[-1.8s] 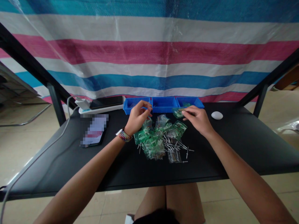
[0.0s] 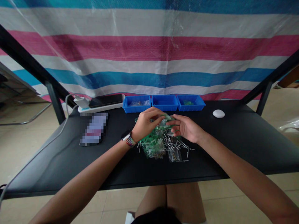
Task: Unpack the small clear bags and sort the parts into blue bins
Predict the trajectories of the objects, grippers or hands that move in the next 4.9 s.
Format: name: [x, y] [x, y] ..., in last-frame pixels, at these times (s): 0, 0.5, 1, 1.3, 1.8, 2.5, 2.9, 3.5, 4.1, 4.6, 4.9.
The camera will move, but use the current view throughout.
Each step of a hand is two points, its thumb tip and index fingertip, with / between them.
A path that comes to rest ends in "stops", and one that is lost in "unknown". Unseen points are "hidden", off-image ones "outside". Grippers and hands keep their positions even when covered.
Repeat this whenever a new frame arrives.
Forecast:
small bag of green parts: [168, 119] [168, 116] [167, 117] [168, 118] [187, 103] stops
small bag of green parts: hidden hidden hidden hidden [181, 124] [181, 118] [171, 116] [168, 118] [168, 117] [168, 114] [169, 115]
left hand: [165, 118]/[166, 118] [163, 109]/[163, 124] [162, 113]/[159, 113] [165, 115]/[163, 113] [161, 125]/[166, 124] [165, 125]/[167, 122] [167, 120]/[166, 123] [165, 116]/[162, 114] [163, 116]/[161, 122] [165, 115]/[163, 120] [166, 116]/[165, 120]
right hand: [173, 116]/[169, 118] [175, 116]/[174, 114] [177, 115]/[172, 109] [173, 116]/[171, 114] [193, 107]/[189, 101] [184, 119]/[181, 119] [175, 115]/[176, 115] [171, 118]/[175, 120] [172, 118]/[175, 119] [177, 116]/[175, 112] [173, 116]/[176, 118]

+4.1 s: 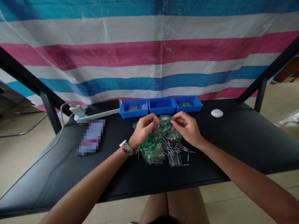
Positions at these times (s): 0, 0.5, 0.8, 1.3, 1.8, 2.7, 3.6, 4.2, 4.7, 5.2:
small bag of green parts: [165, 121] [165, 118] [166, 118] [164, 121] [188, 101] [185, 105] stops
clear bag of metal parts: hidden hidden hidden hidden [158, 123] [156, 120] [166, 120] [167, 118] [167, 120] [165, 120]
left hand: [160, 120]/[159, 126] [162, 119]/[160, 124] [163, 120]/[162, 124] [160, 118]/[159, 122] [156, 120]/[158, 120] [161, 123]/[160, 116] [165, 124]/[163, 122] [163, 121]/[161, 123] [164, 122]/[161, 121] [161, 116]/[161, 127]
right hand: [170, 122]/[173, 122] [174, 119]/[172, 115] [170, 120]/[173, 121] [168, 123]/[169, 121] [191, 103]/[189, 102] [177, 113]/[176, 111] [168, 121]/[169, 121] [172, 119]/[168, 117] [169, 121]/[168, 116] [170, 120]/[169, 119]

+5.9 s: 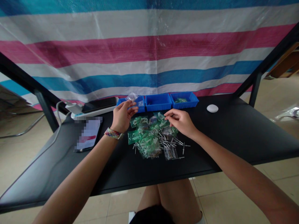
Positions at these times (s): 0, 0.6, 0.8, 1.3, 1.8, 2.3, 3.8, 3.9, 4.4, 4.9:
clear bag of metal parts: [132, 98] [135, 104] [135, 104] hidden hidden hidden hidden hidden hidden hidden
clear bag of metal parts: [153, 121] [153, 121] hidden hidden hidden hidden [156, 117] stops
thin metal pin: hidden [165, 127] [164, 126] [161, 119] [161, 119] [160, 117] hidden hidden hidden hidden
left hand: [132, 100]/[132, 102] [143, 108]/[144, 109] [154, 117]/[155, 117] [159, 122]/[157, 124] [159, 120]/[155, 121] [158, 118]/[156, 122] [156, 114]/[158, 113] [156, 114]/[157, 113] [159, 122]/[157, 120] [153, 111]/[156, 121]
right hand: [167, 118]/[164, 117] [168, 127]/[168, 128] [168, 127]/[168, 128] [164, 123]/[166, 120] [164, 118]/[166, 121] [163, 120]/[167, 119] [159, 119]/[160, 116] [160, 118]/[163, 116] [160, 118]/[162, 116] [166, 115]/[161, 114]

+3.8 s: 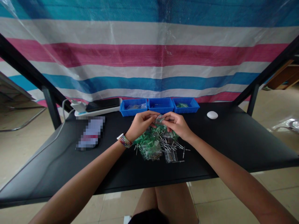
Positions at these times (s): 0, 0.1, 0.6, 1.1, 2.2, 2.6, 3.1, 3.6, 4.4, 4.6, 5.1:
clear bag of metal parts: [160, 120] [161, 119] [160, 118] [161, 118] [161, 117] [136, 103] [136, 106] [136, 106] [136, 106] hidden hidden
small bag of green parts: hidden hidden hidden hidden hidden [171, 130] [169, 128] [171, 125] [163, 119] stops
left hand: [159, 117]/[161, 116] [159, 117]/[160, 116] [161, 124]/[159, 123] [157, 114]/[158, 123] [158, 116]/[156, 118] [136, 101]/[135, 103] [142, 108]/[142, 108] [150, 115]/[151, 115] [162, 124]/[160, 122] [160, 121]/[158, 119] [163, 125]/[159, 122]
right hand: [162, 122]/[162, 119] [163, 121]/[165, 120] [163, 121]/[164, 120] [169, 119]/[164, 117] [166, 118]/[166, 112] [171, 115]/[170, 113] [165, 131]/[161, 127] [169, 122]/[165, 123] [166, 118]/[165, 117] [165, 119]/[167, 121] [165, 120]/[166, 120]

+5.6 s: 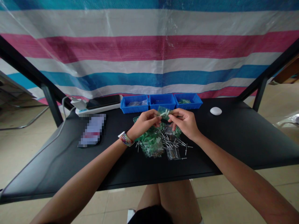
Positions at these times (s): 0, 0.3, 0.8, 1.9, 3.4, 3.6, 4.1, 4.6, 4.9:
small bag of green parts: [164, 113] [163, 114] [165, 115] [187, 100] stops
left hand: [164, 118]/[160, 120] [160, 113]/[159, 118] [161, 116]/[159, 115] [158, 118]/[161, 118] [161, 116]/[158, 119] [162, 116]/[158, 120] [158, 110]/[158, 122] [160, 114]/[159, 115] [161, 115]/[161, 115]
right hand: [168, 116]/[168, 116] [169, 117]/[167, 115] [170, 113]/[170, 106] [196, 99]/[196, 93] [165, 114]/[167, 116] [165, 117]/[167, 116] [167, 117]/[168, 116] [171, 110]/[168, 105] [166, 116]/[163, 116]

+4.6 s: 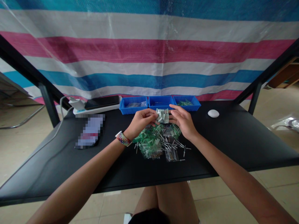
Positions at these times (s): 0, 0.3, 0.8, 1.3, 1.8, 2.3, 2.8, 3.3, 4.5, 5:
small bag of green parts: [163, 116] [163, 118] [172, 109] [185, 104] stops
thin metal pin: hidden hidden [172, 123] [172, 123] [172, 123] [170, 120] [162, 122] [163, 120] [162, 117] [162, 117]
left hand: [159, 116]/[158, 116] [161, 117]/[160, 117] [157, 113]/[158, 115] [155, 122]/[161, 123] [156, 127]/[161, 126] [156, 126]/[162, 125] [161, 120]/[162, 120] [162, 121]/[160, 123] [159, 117]/[158, 121] [159, 119]/[157, 119]
right hand: [170, 112]/[167, 107] [165, 118]/[162, 117] [174, 109]/[172, 106] [196, 101]/[193, 94] [179, 111]/[177, 113] [170, 116]/[171, 119] [161, 124]/[164, 123] [164, 118]/[168, 119] [166, 117]/[168, 117] [166, 117]/[169, 116]

